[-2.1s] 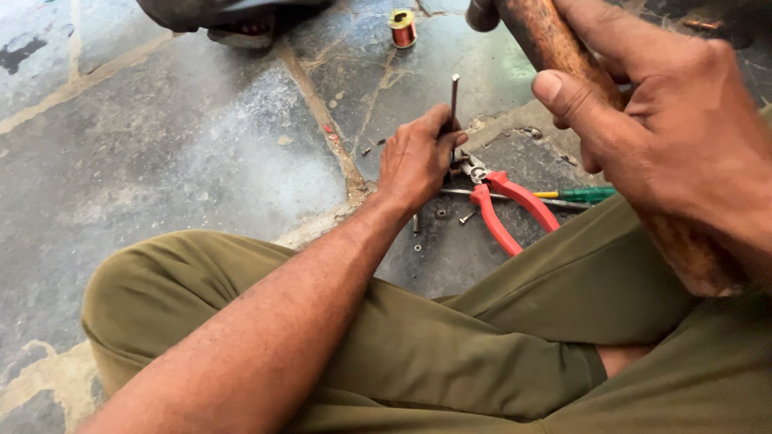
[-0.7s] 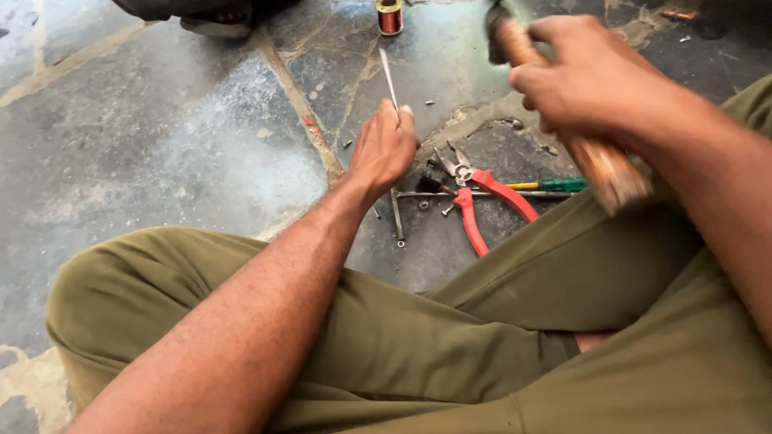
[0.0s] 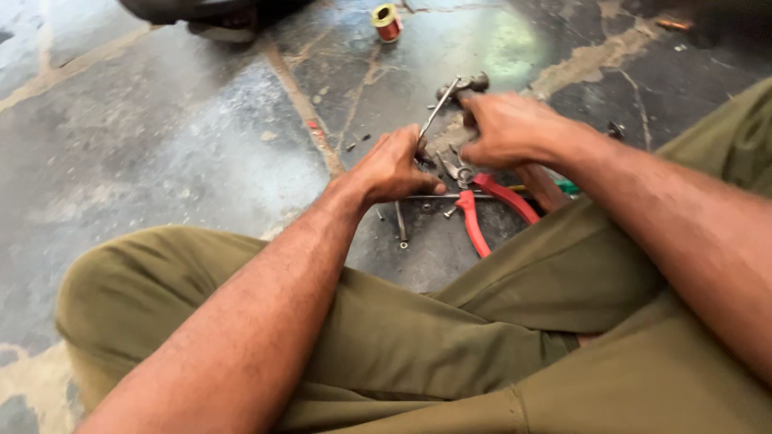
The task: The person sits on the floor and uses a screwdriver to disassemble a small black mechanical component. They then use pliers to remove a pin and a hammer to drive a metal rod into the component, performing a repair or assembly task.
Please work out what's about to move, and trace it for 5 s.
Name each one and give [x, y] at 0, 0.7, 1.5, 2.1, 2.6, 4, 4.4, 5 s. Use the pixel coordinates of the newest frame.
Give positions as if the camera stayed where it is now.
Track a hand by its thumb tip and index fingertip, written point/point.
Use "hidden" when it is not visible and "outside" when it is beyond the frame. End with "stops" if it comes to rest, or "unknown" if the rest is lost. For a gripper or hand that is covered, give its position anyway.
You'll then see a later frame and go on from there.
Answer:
ball-peen hammer with wooden handle: [509, 142] [532, 169] stops
thin metal rod: [431, 118] [390, 136] [431, 114] [477, 90] [449, 114] [399, 140] [400, 138] [392, 140]
small black mechanical component: [422, 171] [384, 189] [384, 203] [380, 190] [380, 185] [390, 192] stops
left hand: [439, 188]/[418, 150] [398, 209]/[375, 173] [433, 125]/[414, 145] [383, 212]/[376, 175] [388, 208]/[367, 171] [405, 164]/[401, 163] stops
right hand: [472, 158]/[478, 123] [480, 197]/[490, 158] [435, 80]/[424, 115] [500, 40]/[476, 83] [443, 76]/[441, 100] [405, 106]/[400, 106] [419, 87]/[415, 92] [459, 87]/[472, 84]

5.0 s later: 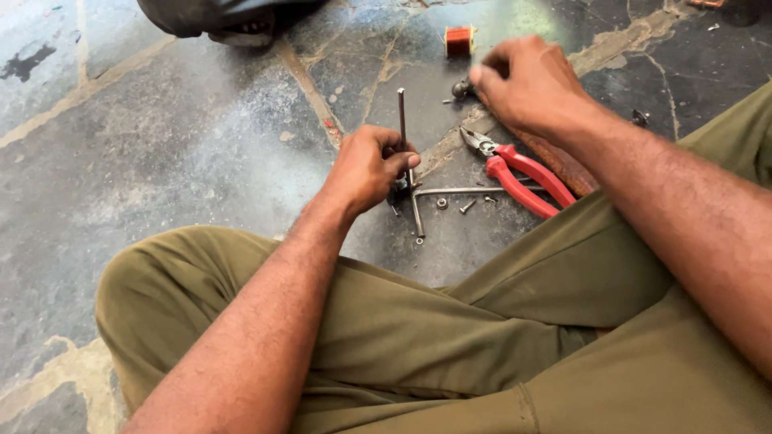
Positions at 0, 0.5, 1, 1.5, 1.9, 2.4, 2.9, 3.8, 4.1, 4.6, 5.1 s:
ball-peen hammer with wooden handle: [528, 140] [521, 130] [532, 74] [499, 132] [492, 139] [531, 122] [539, 115] [532, 112] [530, 105] [526, 137] [527, 90]
right hand: [469, 77]/[484, 74] [487, 130]/[516, 113] [495, 29]/[508, 36] [458, 105]/[450, 69] [444, 115]/[441, 78] [486, 86]/[475, 28] [487, 92]/[481, 39] [479, 92]/[474, 26] [478, 88]/[475, 28] [471, 113]/[464, 78] [481, 74]/[487, 69]

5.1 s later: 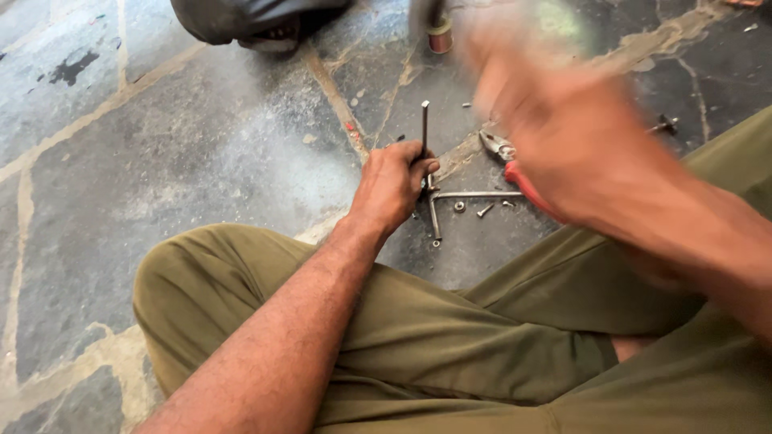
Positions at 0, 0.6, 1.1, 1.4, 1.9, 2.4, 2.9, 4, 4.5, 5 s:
ball-peen hammer with wooden handle: [537, 102] [557, 128] [557, 125] [559, 125] [559, 128] [564, 126] [572, 129] [565, 136] stops
thin metal rod: [425, 143] [432, 119] [430, 141] [411, 132] [405, 123] [394, 121] [424, 138] [427, 128] stops
small black mechanical component: [425, 188] [425, 188] [431, 199] [429, 191] [432, 184] [432, 184] [435, 174] [448, 186] stops
left hand: [431, 163]/[428, 162] [442, 146]/[439, 145] [439, 166]/[434, 166] [429, 156]/[427, 158] [423, 142]/[422, 143] [404, 159]/[402, 146] [437, 179]/[416, 170] [438, 152]/[415, 153] [435, 130]/[435, 123] [442, 146]/[435, 139]
right hand: [496, 83]/[503, 77] [519, 96]/[520, 33] [520, 96]/[521, 37] [519, 96]/[525, 33] [518, 100]/[523, 36] [526, 90]/[524, 38] [544, 66]/[526, 42] [538, 69]/[516, 49] [535, 72]/[515, 53] [533, 72]/[511, 65]

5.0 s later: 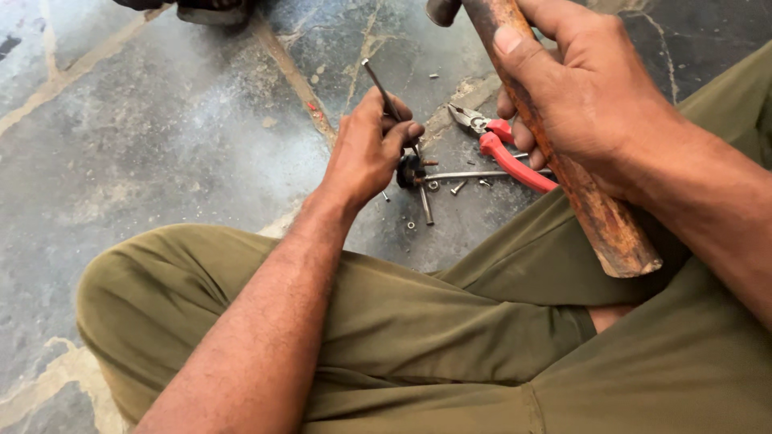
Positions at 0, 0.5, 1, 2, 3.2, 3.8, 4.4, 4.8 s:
ball-peen hammer with wooden handle: [537, 106] [538, 105] [538, 105] [519, 112] [526, 106] [534, 102] [541, 67] [645, 30]
thin metal rod: [392, 107] [398, 111] [398, 114] [403, 120] [406, 112] [402, 108] [407, 112] [408, 110]
left hand: [409, 122]/[401, 115] [416, 128]/[406, 119] [414, 130]/[410, 133] [417, 138]/[416, 140] [423, 119]/[422, 124] [421, 119]/[419, 120] [421, 122]/[421, 130] [423, 122]/[422, 129]
right hand: [499, 33]/[476, 26] [503, 35]/[479, 1] [499, 32]/[476, 6] [473, 54]/[458, 9] [481, 55]/[466, 5] [493, 48]/[474, 1] [486, 16]/outside outside

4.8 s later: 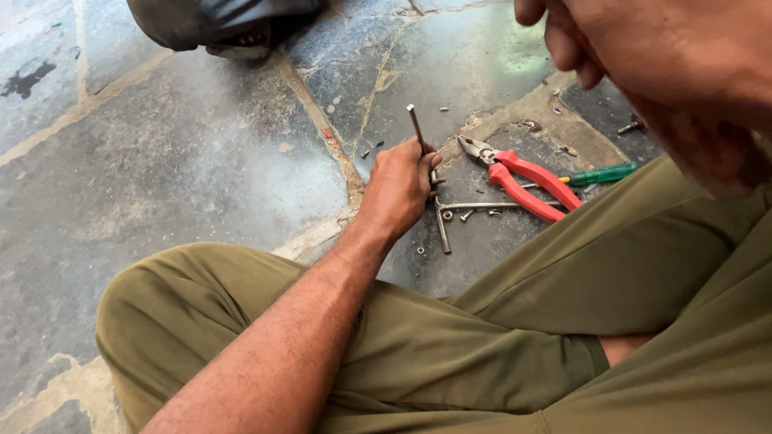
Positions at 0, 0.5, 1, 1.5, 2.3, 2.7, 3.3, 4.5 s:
ball-peen hammer with wooden handle: [645, 78] [532, 120] [527, 132] [531, 145] [511, 119] [510, 143] [514, 155] [514, 155]
thin metal rod: [421, 141] [426, 144] [428, 141] [429, 142] [395, 142] [404, 143] [440, 147] [438, 146]
left hand: [435, 153]/[433, 159] [439, 155]/[435, 157] [438, 158]/[434, 159] [438, 159]/[436, 158] [414, 153]/[414, 154] [421, 156]/[422, 157] [432, 204]/[418, 176] [431, 208]/[423, 174]
right hand: outside/[532, 18] [457, 91]/[442, 61] [471, 115]/[452, 69] [473, 113]/[459, 53] [474, 125]/[482, 103] [476, 146]/[488, 113] [429, 117]/[442, 134] [423, 117]/[445, 139]

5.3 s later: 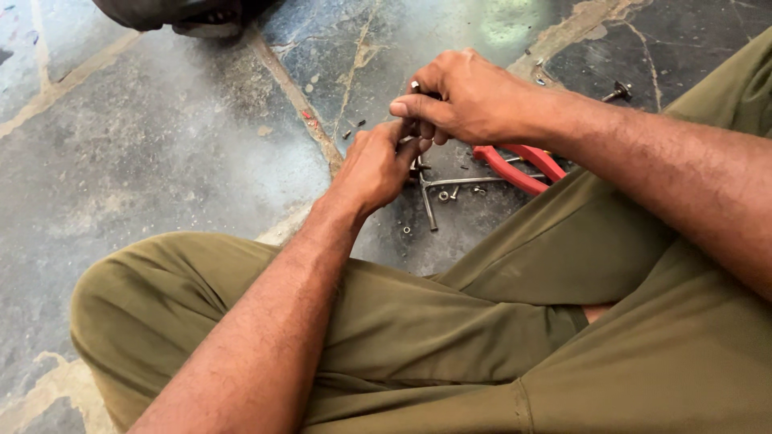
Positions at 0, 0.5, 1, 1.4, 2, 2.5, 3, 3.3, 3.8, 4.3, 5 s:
ball-peen hammer with wooden handle: [500, 114] [502, 109] [515, 138] [605, 55] [549, 110] [574, 70] [577, 70] [580, 72] [577, 72] [576, 76] [519, 113]
thin metal rod: [417, 130] [410, 118] [413, 124] [407, 127] [392, 120] [397, 112] [387, 109] [398, 107] [405, 107] [418, 108] [412, 112]
left hand: [420, 145]/[420, 135] [420, 139]/[418, 142] [420, 142]/[419, 140] [414, 143]/[412, 144] [408, 130]/[404, 134] [414, 123]/[400, 135] [409, 119]/[397, 129] [416, 118]/[404, 127] [422, 127]/[407, 127] [428, 128]/[416, 123] [424, 131]/[415, 131]
right hand: [398, 108]/[420, 121] [463, 121]/[478, 96] [444, 97]/[434, 72] outside [481, 62]/[471, 46] [520, 10]/[547, 72] outside/[505, 22] outside/[503, 11] [511, 3]/[517, 33] [515, 19]/[541, 71] [463, 70]/[443, 23]

